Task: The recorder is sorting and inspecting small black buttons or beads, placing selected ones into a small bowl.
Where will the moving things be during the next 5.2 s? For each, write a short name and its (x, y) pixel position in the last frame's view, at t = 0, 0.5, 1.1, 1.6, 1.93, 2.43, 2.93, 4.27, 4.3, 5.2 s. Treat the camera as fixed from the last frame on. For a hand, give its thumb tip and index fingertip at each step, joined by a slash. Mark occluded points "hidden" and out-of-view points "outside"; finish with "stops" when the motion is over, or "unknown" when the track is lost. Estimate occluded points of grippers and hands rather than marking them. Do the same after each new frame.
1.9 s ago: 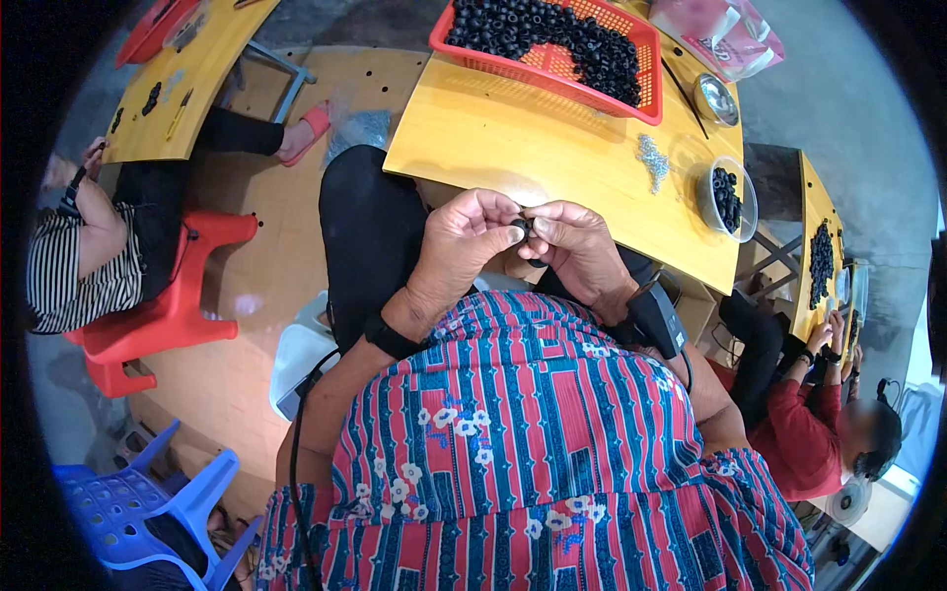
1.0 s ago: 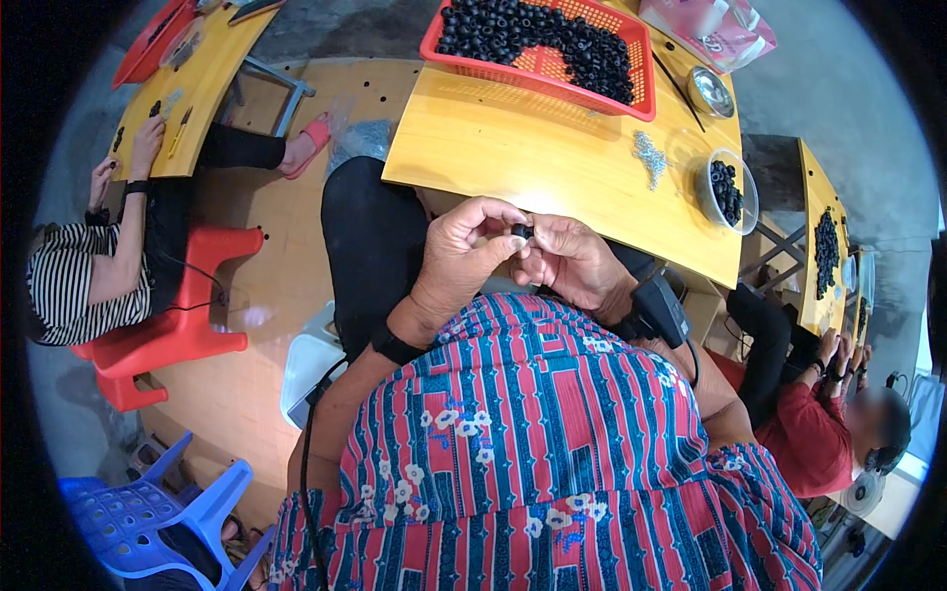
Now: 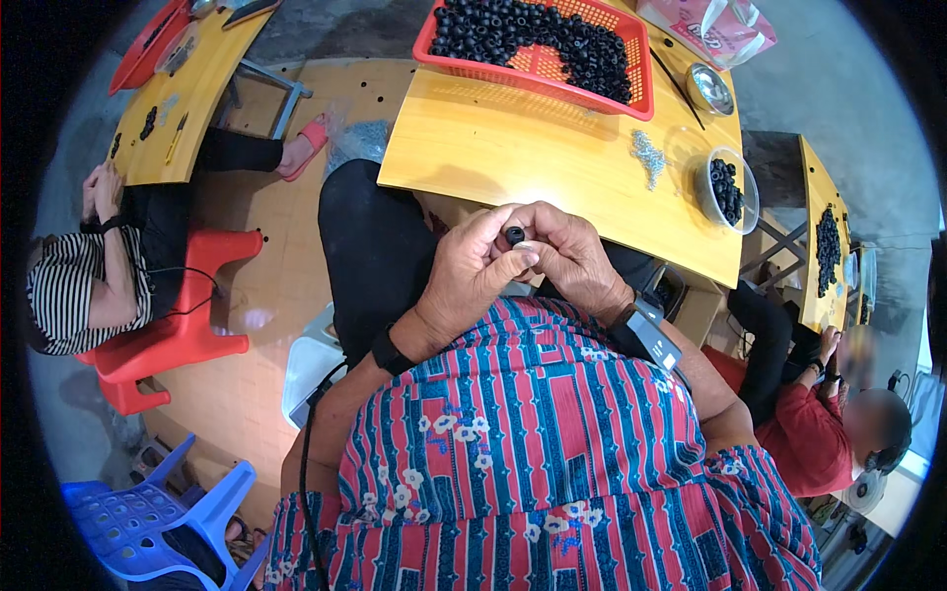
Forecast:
black plastic bead: hidden hidden hidden hidden hidden hidden (535, 75) (508, 241) (508, 242) (512, 248)
left hand: (534, 256)/(526, 208) (527, 252)/(527, 214) (505, 240)/(506, 195) (501, 234)/(509, 200) (503, 234)/(516, 202) (503, 238)/(516, 208) (498, 240)/(510, 207) (505, 242)/(513, 236) stops
right hand: (525, 249)/(512, 235) (523, 251)/(509, 235) (721, 172)/(725, 163) (703, 162)/(711, 151) (563, 77)/(559, 66) (515, 96)/(518, 82) (538, 85)/(531, 63) (665, 213)/(668, 203) (673, 214)/(676, 203) (670, 212)/(670, 211)

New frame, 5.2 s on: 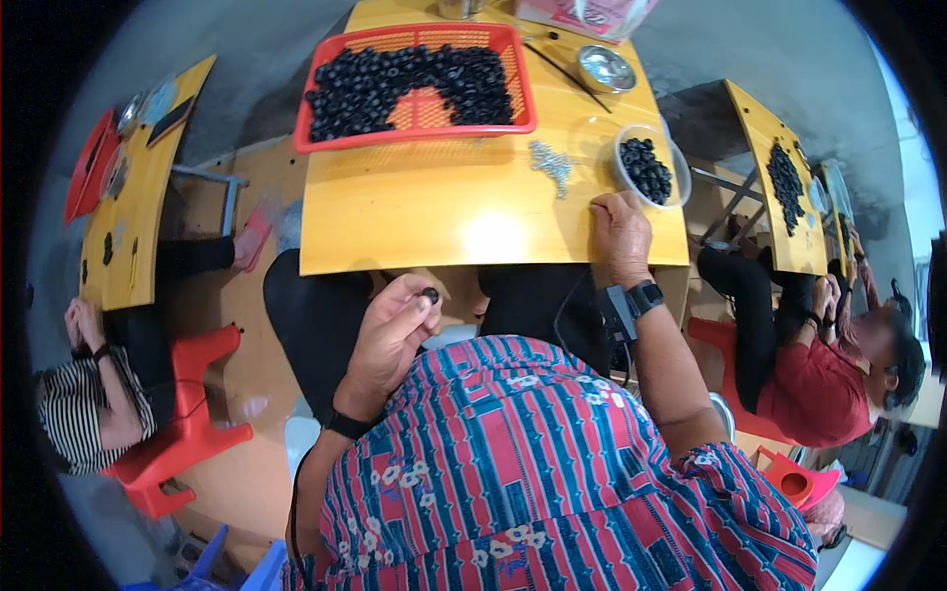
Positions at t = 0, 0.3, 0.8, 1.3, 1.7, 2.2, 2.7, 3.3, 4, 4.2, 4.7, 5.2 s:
black plastic bead: (431, 295) (437, 282) (432, 289) (427, 288) (423, 285) (422, 278) (424, 283) (422, 290) (428, 295) stops
tiny metal spring: hidden (585, 216) (433, 285) (432, 282) (425, 277) hidden hidden hidden hidden hidden hidden hidden
right hand: (598, 207)/(598, 206) (596, 214)/(595, 209) (441, 275)/(436, 269) (435, 274)/(432, 269) (431, 273)/(429, 266) (430, 268)/(432, 262) (429, 273)/(422, 263) (426, 295)/(407, 281) (556, 196)/(554, 191) (526, 139)/(516, 131) (471, 121)/(458, 113) (469, 120)/(459, 125)

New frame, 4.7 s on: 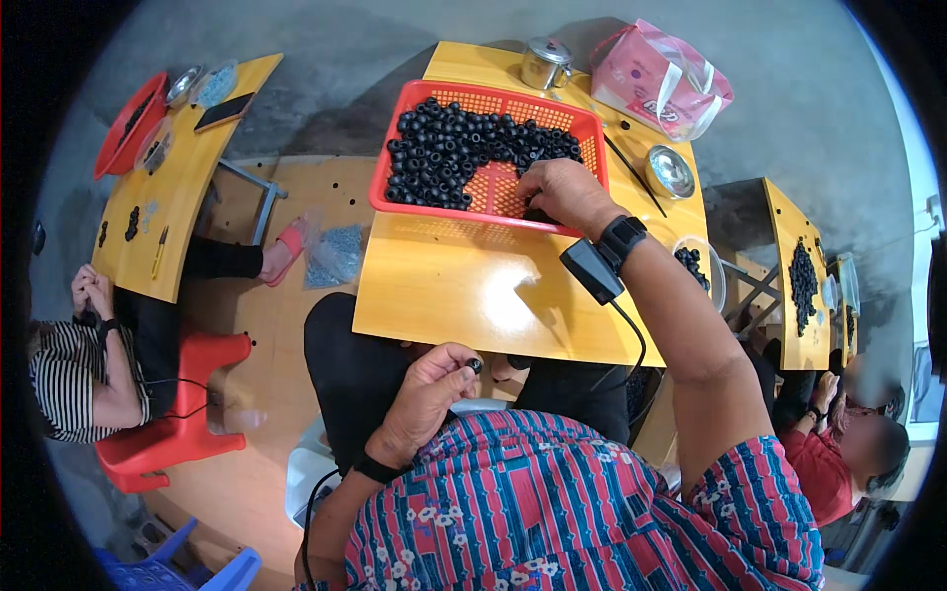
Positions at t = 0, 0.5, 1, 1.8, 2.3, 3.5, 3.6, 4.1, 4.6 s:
small black plastic insert: hidden hidden hidden (530, 254) (486, 351) stops
left hand: (467, 370)/(473, 361) (471, 372)/(476, 363) (472, 371)/(477, 363) (474, 365)/(481, 354) (466, 366)/(477, 350) (479, 367)/(479, 355) stops
right hand: (537, 202)/(527, 193) (534, 200)/(524, 202) (532, 197)/(526, 198) (540, 256)/(528, 245) (494, 352)/(484, 339) (496, 359)/(485, 346) (497, 360)/(486, 347) (497, 363)/(488, 348) (494, 352)/(491, 346)

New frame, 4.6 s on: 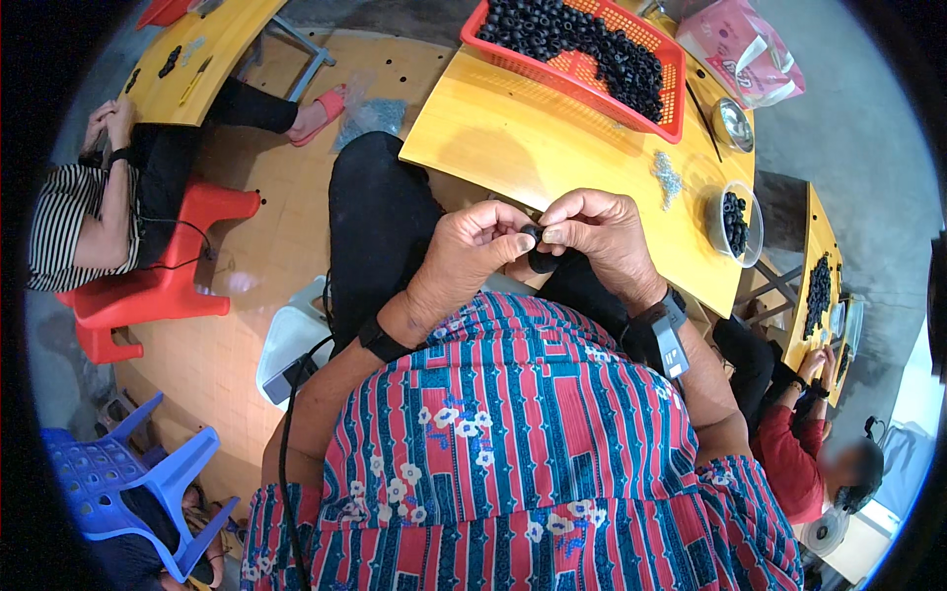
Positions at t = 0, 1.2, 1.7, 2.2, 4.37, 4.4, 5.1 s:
black plastic bead: (530, 233) (532, 237) (534, 238) (536, 240) (739, 202) (739, 202) hidden
right hand: (548, 228)/(545, 222) (551, 233)/(543, 223) (553, 226)/(526, 209) (559, 234)/(531, 248) (739, 208)/(746, 199) (733, 198)/(739, 189) (544, 91)/(551, 84)

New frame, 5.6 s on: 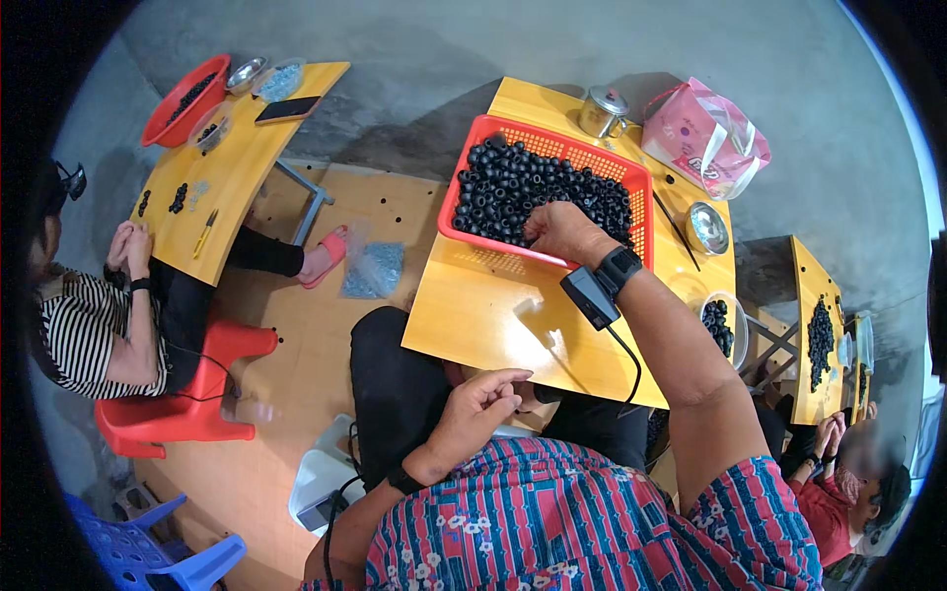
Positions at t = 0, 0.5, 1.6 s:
black plastic bead: hidden (555, 233) (511, 384)
right hand: (532, 251)/(532, 237) (556, 245)/(550, 236) (546, 385)/(538, 377)

